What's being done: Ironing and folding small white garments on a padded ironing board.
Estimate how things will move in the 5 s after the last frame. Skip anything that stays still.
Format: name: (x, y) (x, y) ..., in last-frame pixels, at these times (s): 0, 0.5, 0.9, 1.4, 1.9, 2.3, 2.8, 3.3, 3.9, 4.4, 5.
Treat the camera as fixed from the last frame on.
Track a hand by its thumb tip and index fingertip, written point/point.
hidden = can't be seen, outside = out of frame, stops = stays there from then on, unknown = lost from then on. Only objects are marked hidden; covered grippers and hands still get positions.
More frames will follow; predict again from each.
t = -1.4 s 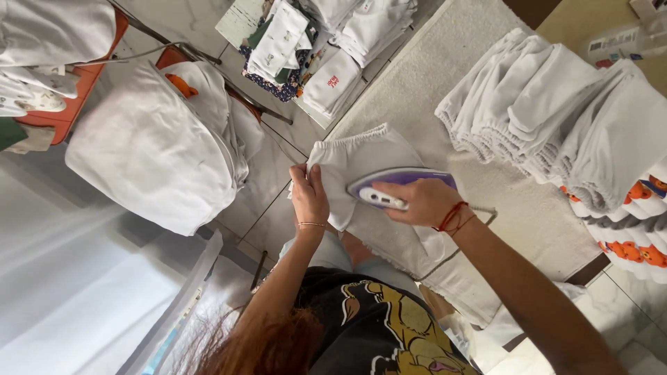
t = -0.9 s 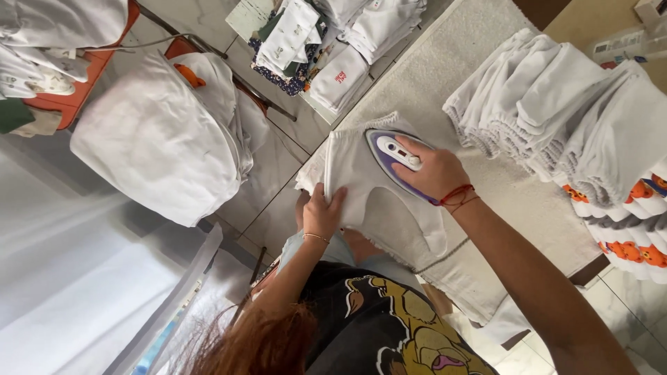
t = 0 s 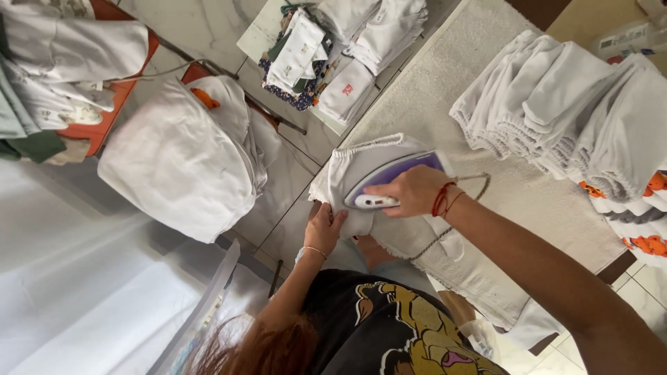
purple and white iron: (396, 185) (376, 174) (387, 178) (514, 238) (537, 255) stops
small white baby pants: (360, 182) (354, 190) (357, 187) (399, 178) (526, 286) (490, 244) (421, 212) (415, 213) (403, 207) (459, 238) (441, 226)
left hand: (346, 212)/(334, 218) (349, 217)/(335, 225) (337, 229)/(326, 228) (367, 159)/(366, 141) (611, 348)/(581, 308) (510, 243)/(512, 223) (388, 172)/(365, 162) (375, 174)/(361, 153) (369, 175)/(351, 157) (458, 291)/(458, 254) (427, 283)/(435, 259)
right hand: (384, 203)/(366, 182) (360, 194)/(349, 169) (373, 192)/(364, 167) (516, 232)/(537, 217) (467, 297)/(490, 254) (485, 283)/(489, 265) (480, 258)/(483, 251) (468, 274)/(476, 265) (462, 293)/(461, 292) (501, 267)/(469, 253) (405, 220)/(417, 218)

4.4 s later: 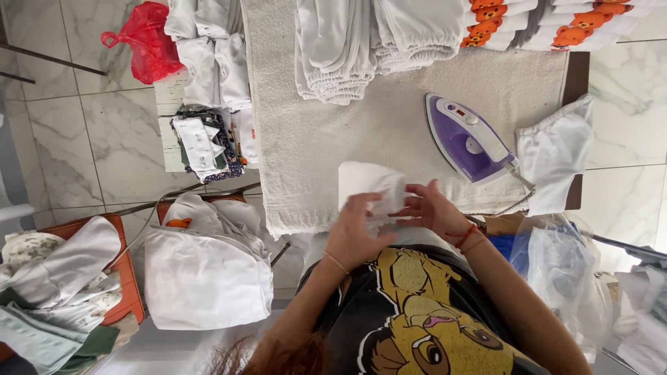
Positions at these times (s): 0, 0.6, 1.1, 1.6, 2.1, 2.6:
small white baby pants: (370, 187) (357, 188) (352, 190) (374, 192) (382, 188) (401, 180)
left hand: (392, 232)/(375, 202) (394, 235)/(389, 210) (385, 235)/(379, 208) (381, 238)/(385, 220) (385, 188)/(379, 164) (395, 200)/(382, 190)
right hand: (423, 181)/(400, 188) (307, 214)/(323, 202) (296, 221)/(307, 203) (399, 207)/(401, 196) (389, 189)/(385, 162) (396, 200)/(408, 144)

